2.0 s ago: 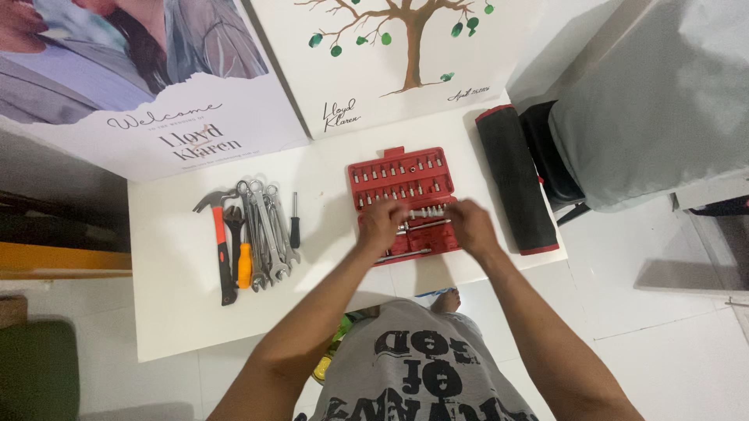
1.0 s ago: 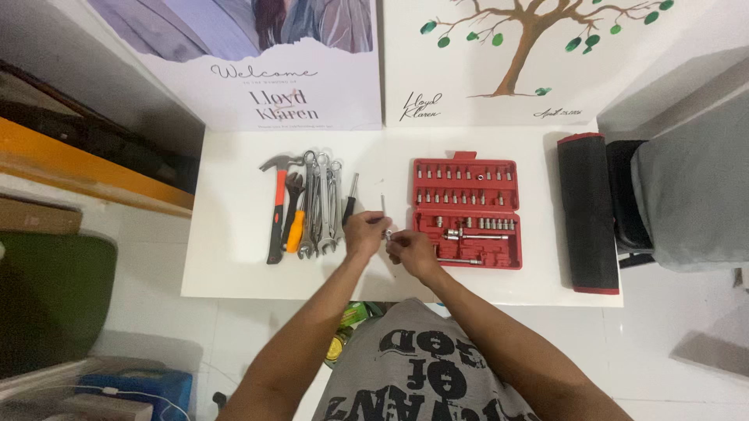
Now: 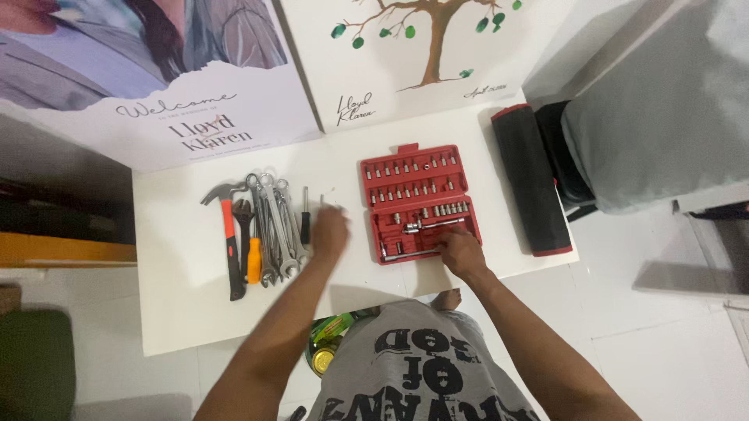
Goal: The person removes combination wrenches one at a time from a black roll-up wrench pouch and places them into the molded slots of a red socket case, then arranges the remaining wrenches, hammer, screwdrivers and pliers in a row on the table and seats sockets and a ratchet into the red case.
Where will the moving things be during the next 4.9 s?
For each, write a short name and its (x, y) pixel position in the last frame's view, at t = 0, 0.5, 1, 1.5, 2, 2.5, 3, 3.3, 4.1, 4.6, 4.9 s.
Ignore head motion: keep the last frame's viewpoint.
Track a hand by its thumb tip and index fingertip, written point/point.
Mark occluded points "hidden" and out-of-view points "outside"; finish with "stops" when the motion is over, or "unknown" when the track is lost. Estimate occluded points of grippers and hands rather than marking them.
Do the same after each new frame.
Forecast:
long flexible extension bar: (412, 255) (414, 256) (418, 255) (423, 209) (420, 202) (362, 229) (327, 215) (308, 214) (320, 218) stops
left hand: (344, 220)/(343, 222) (391, 265)/(390, 259) (389, 263)/(388, 258) (389, 211)/(387, 204) (387, 205)/(385, 197) (350, 216)/(345, 203) (310, 269)/(307, 261) (301, 278)/(299, 270) (384, 247)/(386, 241) (383, 249)/(381, 250) (384, 252)/(380, 250)
right hand: (440, 247)/(439, 242) (440, 256)/(441, 249) (440, 253)/(443, 250) (454, 213)/(451, 210) (452, 205)/(449, 201) (377, 254)/(374, 252) (333, 236)/(337, 238) (313, 237)/(320, 233) (435, 230)/(430, 222) (425, 256)/(423, 249) (426, 253)/(425, 247)

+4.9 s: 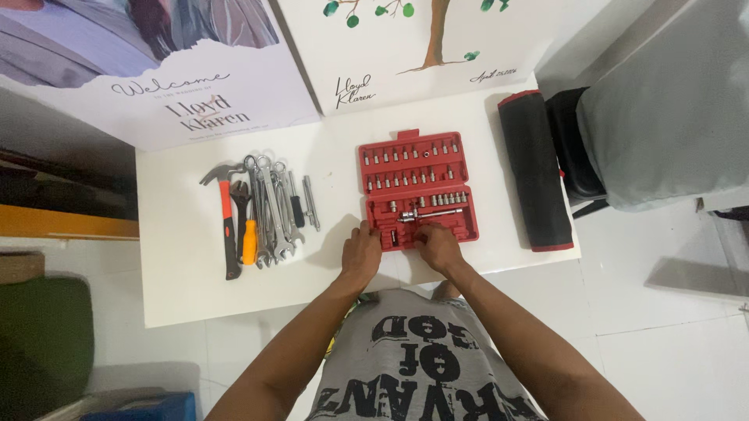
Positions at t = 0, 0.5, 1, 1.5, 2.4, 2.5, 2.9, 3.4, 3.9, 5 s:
small dark bit holder: (394, 237) (394, 237) (394, 237) (394, 237) (394, 237) (394, 237) (394, 237) (394, 237) hidden (421, 183)
left hand: (375, 242)/(373, 240) (380, 242)/(377, 236) (399, 208)/(399, 200) (399, 201)/(401, 194) (306, 220)/(304, 218) (306, 219)/(304, 218) (328, 212)/(328, 208) (389, 245)/(393, 232) (392, 237)/(390, 237) (408, 184)/(409, 174)
right hand: (419, 244)/(418, 237) (419, 245)/(422, 239) (419, 207)/(410, 202) (425, 198)/(418, 192) (396, 224)/(394, 222) (398, 225)/(397, 222) (428, 219)/(426, 214) (428, 240)/(427, 233) (426, 237)/(426, 230) (423, 195)/(428, 181)

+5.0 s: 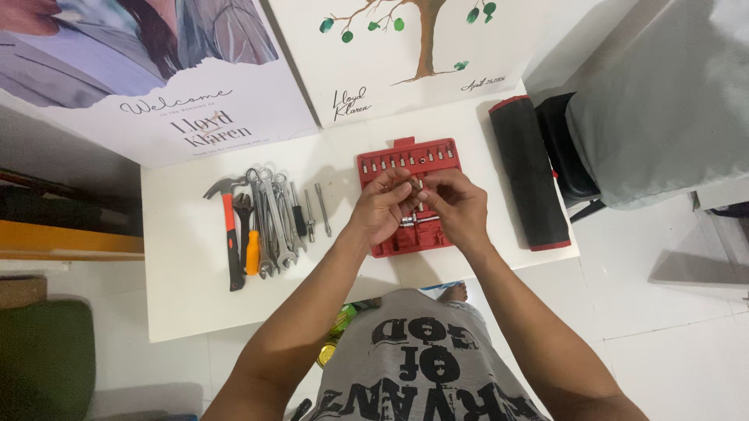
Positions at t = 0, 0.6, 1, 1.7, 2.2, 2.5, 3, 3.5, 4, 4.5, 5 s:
small dark bit holder: (418, 184) (420, 187) (345, 205) (329, 219) (318, 228) stops
small dark metal bit: hidden hidden hidden hidden hidden hidden (409, 214) (415, 196) hidden hidden hidden
left hand: (405, 186)/(406, 176) (416, 196)/(413, 184) (346, 208)/(343, 204) (327, 228)/(326, 230) (397, 248)/(394, 246) (398, 248)/(398, 246) (400, 210)/(405, 213) (387, 200)/(394, 198) (330, 224)/(331, 222) (307, 211)/(306, 210) (390, 222)/(387, 217)
right hand: (421, 195)/(425, 181) (426, 195)/(424, 186) (410, 213)/(409, 209) (423, 234)/(423, 226) (418, 242)/(418, 234) (419, 241)/(419, 234) (417, 218)/(412, 214) (421, 198)/(417, 200) (390, 222)/(389, 220) (435, 220)/(436, 218) (438, 223)/(435, 217)

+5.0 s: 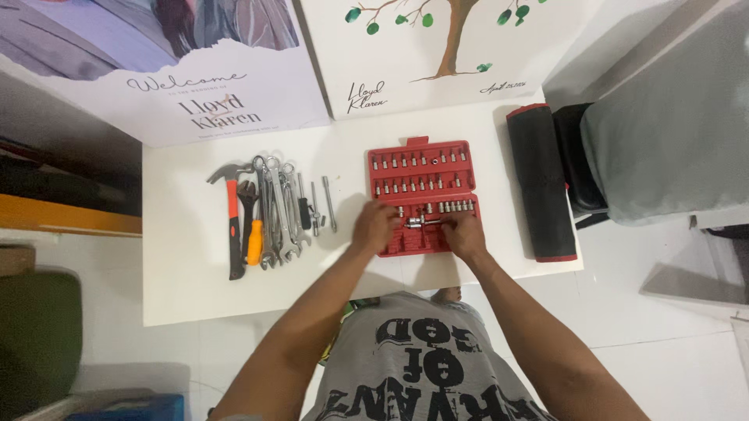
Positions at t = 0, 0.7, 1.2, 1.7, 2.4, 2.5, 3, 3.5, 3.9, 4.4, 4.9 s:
long flexible extension bar: (330, 203) (330, 203) (330, 203) (330, 203) (330, 203) (330, 203) (330, 203) (330, 203) (330, 203) (330, 203) (311, 189)
chrome universal joint: (414, 221) (430, 207) (425, 200) (419, 207) (423, 204) (423, 204) (361, 207) hidden hidden hidden hidden
left hand: (396, 220)/(393, 215) (427, 212)/(426, 205) (418, 204)/(418, 192) (414, 212)/(416, 201) (415, 209)/(420, 199) (417, 210)/(422, 199) (364, 212)/(367, 202) (320, 209)/(317, 206) (329, 210)/(317, 202) stops
right hand: (445, 225)/(442, 218) (449, 215)/(447, 208) (430, 203)/(427, 197) (419, 210)/(422, 207) (429, 208)/(434, 193) (430, 209)/(436, 192) (422, 218)/(425, 208) (460, 229)/(462, 224) (428, 227)/(425, 220) (411, 224)/(414, 223) (412, 225)/(410, 215)

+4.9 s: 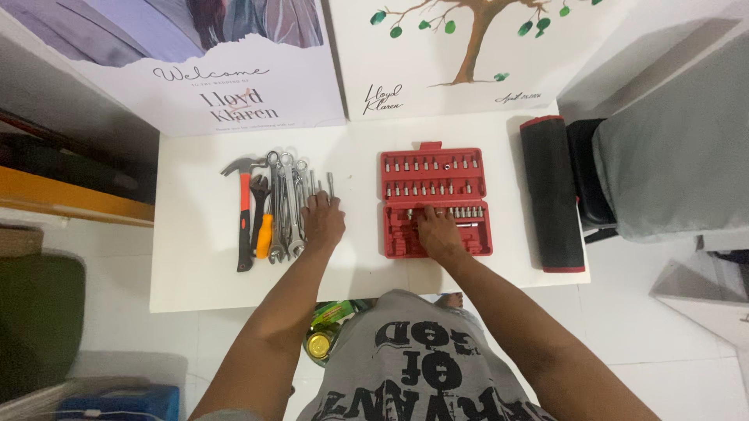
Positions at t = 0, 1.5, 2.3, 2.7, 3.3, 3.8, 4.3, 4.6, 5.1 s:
short chrome extension: hidden (447, 198) (447, 197) (424, 202) hidden hidden hidden hidden hidden
left hand: (343, 215)/(336, 202) (436, 198)/(439, 193) (430, 202)/(432, 185) (423, 202)/(426, 193) (333, 220)/(328, 213) (334, 219)/(326, 214) (406, 223)/(410, 219) (419, 222)/(426, 213) (422, 218)/(424, 214)
right hand: (426, 230)/(425, 220) (449, 204)/(452, 195) (460, 206)/(459, 196) (441, 217)/(441, 209) (455, 231)/(455, 228) (464, 234)/(465, 230) (460, 242)/(459, 235) (462, 262)/(461, 252) (453, 238)/(456, 231)

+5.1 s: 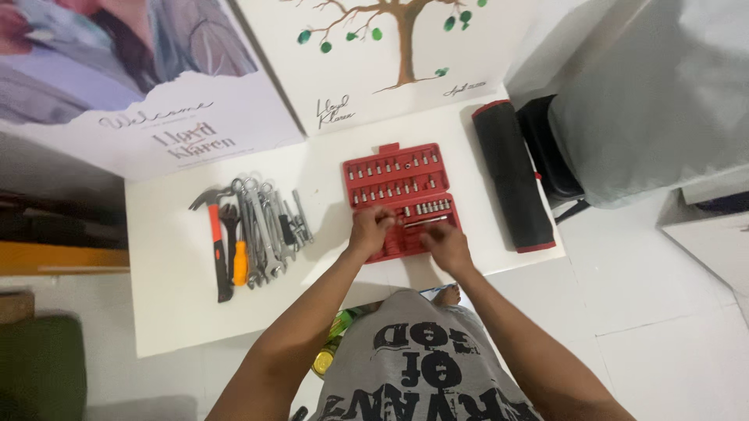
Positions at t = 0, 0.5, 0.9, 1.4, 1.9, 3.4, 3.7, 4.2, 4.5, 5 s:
small chrome bit socket: (390, 221) (392, 209) (390, 210) (390, 214) (354, 205) hidden hidden hidden hidden hidden
straight chrome extension bar: (427, 221) (427, 221) (427, 221) (427, 221) (427, 221) (427, 221) (427, 221) (441, 218) (439, 216) (428, 182)
left hand: (391, 221)/(392, 217) (384, 212)/(386, 206) (383, 211)/(384, 205) (392, 219)/(390, 210) (359, 212)/(354, 202) (353, 215)/(351, 216) (400, 224)/(399, 222) (403, 225)/(403, 227) (407, 222)/(402, 229) (389, 185)/(393, 181)
right hand: (424, 236)/(426, 228) (400, 212)/(398, 206) (401, 215)/(401, 206) (399, 219)/(399, 213) (392, 230)/(390, 224) (421, 249)/(423, 243) (439, 241)/(438, 234) (454, 229)/(452, 220) (444, 227)/(448, 220) (446, 188)/(449, 175)

